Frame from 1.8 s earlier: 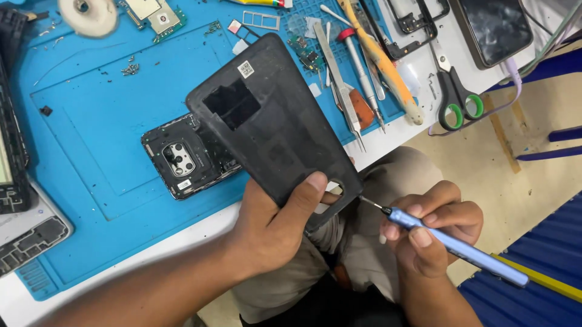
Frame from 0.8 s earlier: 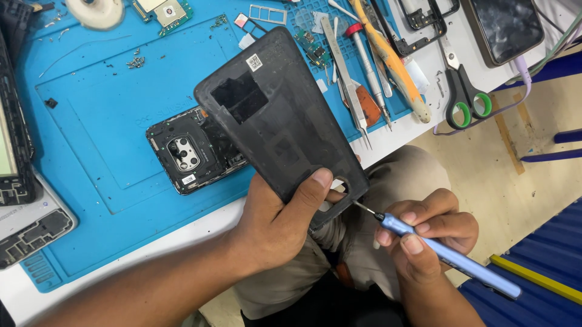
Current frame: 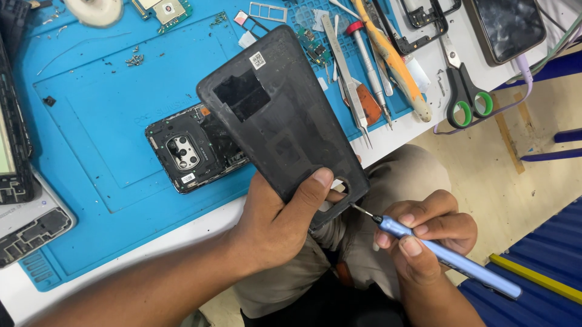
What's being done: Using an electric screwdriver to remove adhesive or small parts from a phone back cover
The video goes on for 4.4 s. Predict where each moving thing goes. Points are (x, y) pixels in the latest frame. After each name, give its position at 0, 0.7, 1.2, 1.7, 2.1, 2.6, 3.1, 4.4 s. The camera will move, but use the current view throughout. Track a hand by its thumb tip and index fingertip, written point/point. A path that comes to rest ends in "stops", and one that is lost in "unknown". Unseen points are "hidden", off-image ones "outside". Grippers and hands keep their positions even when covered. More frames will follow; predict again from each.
blue electric screwdriver: (444, 254) (440, 262) (445, 258) (443, 258) (443, 258) (439, 258) (434, 260) (425, 262)
right hand: (408, 240)/(421, 234) (402, 250)/(414, 244) (405, 242)/(417, 238) (401, 241)/(414, 238) (403, 241)/(414, 237) (400, 244)/(412, 239) (395, 247)/(406, 243) (392, 249)/(403, 245)

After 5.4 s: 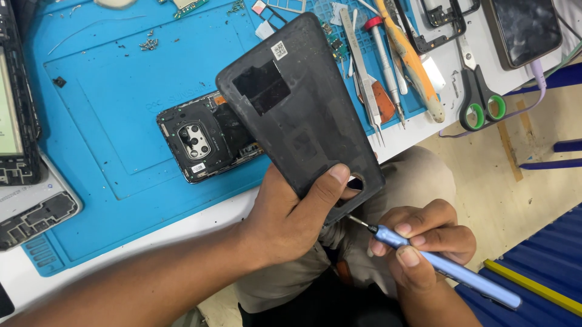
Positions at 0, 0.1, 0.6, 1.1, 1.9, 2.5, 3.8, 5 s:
black phone back cover: (301, 114) (302, 115) (302, 115) (304, 115) (301, 113) (296, 113) (293, 110) (278, 105)
blue electric screwdriver: (442, 263) (442, 263) (441, 266) (441, 265) (428, 270) (423, 277) (406, 278) (388, 284)
left hand: (342, 170)/(353, 180) (342, 171)/(353, 179) (341, 169)/(350, 186) (342, 170)/(352, 181) (340, 169)/(348, 180) (338, 167)/(348, 180) (332, 160)/(342, 180) (322, 159)/(340, 182)
right hand: (405, 249)/(417, 245) (404, 249)/(413, 243) (400, 249)/(411, 246) (400, 247)/(411, 245) (389, 255)/(397, 250) (390, 267)/(399, 262) (375, 264)/(384, 259) (363, 269)/(377, 267)

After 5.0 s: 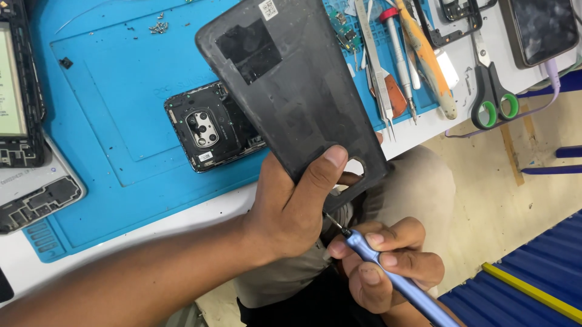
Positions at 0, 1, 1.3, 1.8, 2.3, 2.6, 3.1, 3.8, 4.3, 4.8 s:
black phone back cover: (293, 93) (303, 100) (299, 100) (296, 97) (303, 105) (303, 108) (309, 109) (312, 112) (313, 112) (401, 186)
blue electric screwdriver: (397, 280) (395, 285) (392, 287) (385, 288) (388, 300) (392, 308) (397, 308) (404, 299) (423, 285) (518, 224)
left hand: (336, 149)/(352, 174) (341, 152)/(381, 144) (336, 150)/(372, 140) (330, 145)/(376, 140) (334, 146)/(371, 134) (338, 152)/(380, 141) (345, 161)/(383, 146) (349, 168)/(386, 156) (348, 162)/(384, 152) (380, 234)/(372, 128)
right hand: (372, 265)/(387, 262) (376, 272)/(387, 271) (372, 276)/(385, 271) (369, 277)/(381, 275) (370, 291)/(385, 293) (372, 300)/(390, 302) (373, 301)/(393, 301) (386, 287)/(398, 286) (395, 273)/(399, 264) (513, 220)/(481, 213)

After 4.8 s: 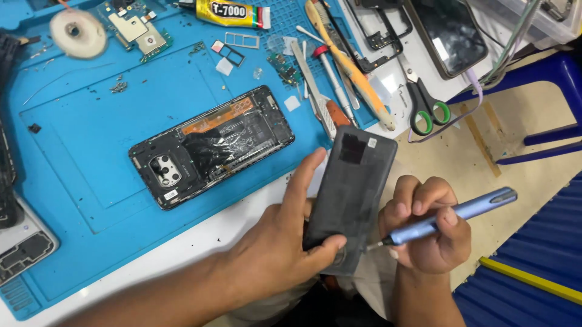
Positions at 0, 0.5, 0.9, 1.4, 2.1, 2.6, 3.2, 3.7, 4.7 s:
black phone back cover: (351, 198) (353, 201) (356, 204) (356, 199) (360, 214) (352, 206) (377, 218) (461, 192) (445, 207)
blue electric screwdriver: (447, 218) (434, 225) (456, 271) (452, 251) (456, 247) (483, 235) (477, 203) (522, 199) (520, 198)
left hand: (340, 245)/(320, 149) (339, 235)/(343, 233) (344, 242)/(346, 237) (341, 236)/(343, 242) (341, 257)/(334, 255) (337, 246)/(328, 243) (348, 254)/(354, 254) (341, 265)/(324, 274) (351, 267)/(361, 238)
right hand: (442, 215)/(418, 212) (389, 236)/(380, 219) (349, 252)/(366, 243) (360, 242)/(369, 236) (354, 253)/(375, 248) (406, 248)/(408, 239) (408, 220)/(395, 217) (487, 198)/(475, 193) (474, 207)/(460, 202)

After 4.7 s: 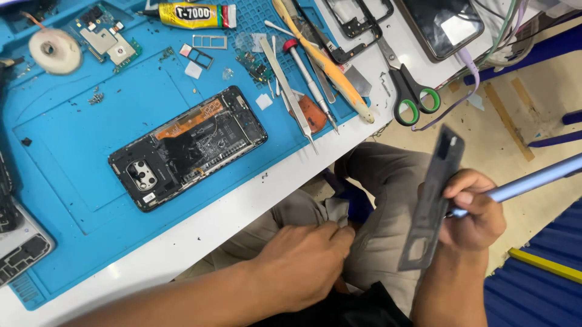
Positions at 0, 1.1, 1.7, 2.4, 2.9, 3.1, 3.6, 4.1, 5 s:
black phone back cover: (433, 200) (339, 210) (322, 181) (314, 171) (307, 164) (306, 164) (300, 170) (288, 179) (257, 188)
blue electric screwdriver: (514, 189) (451, 204) (417, 214) (413, 214) (417, 212) (431, 221) (434, 224) (407, 238) (443, 237)
left hand: (334, 262)/(347, 233) (324, 236)/(321, 241) (302, 190)/(326, 204) (298, 190)/(316, 201) (305, 199)/(326, 203) (308, 202)/(330, 200) (313, 209)/(317, 207) (322, 218)/(336, 203) (300, 198)/(326, 184)
right hand: (463, 199)/(449, 194) (475, 198)/(432, 193) (448, 197)/(404, 214) (438, 197)/(402, 214) (441, 194)/(406, 212) (447, 223)/(420, 211) (452, 189)/(427, 213) (390, 229)/(364, 201) (421, 246)/(420, 222)

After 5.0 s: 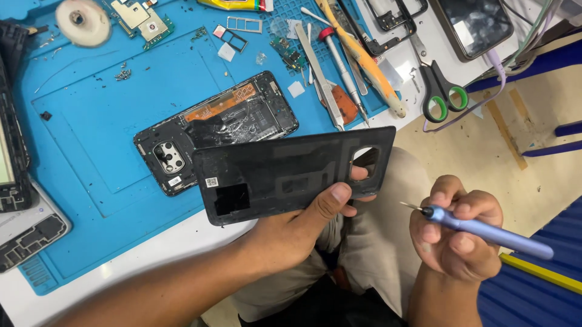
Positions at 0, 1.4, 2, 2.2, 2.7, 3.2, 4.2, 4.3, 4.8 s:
blue electric screwdriver: (484, 232) (482, 239) (480, 238) (480, 239) (480, 237) (478, 237) stops
left hand: (341, 187)/(363, 175) (352, 197)/(370, 187) (351, 196)/(370, 184) stops
right hand: (457, 241)/(460, 216) (433, 224)/(439, 214) stops

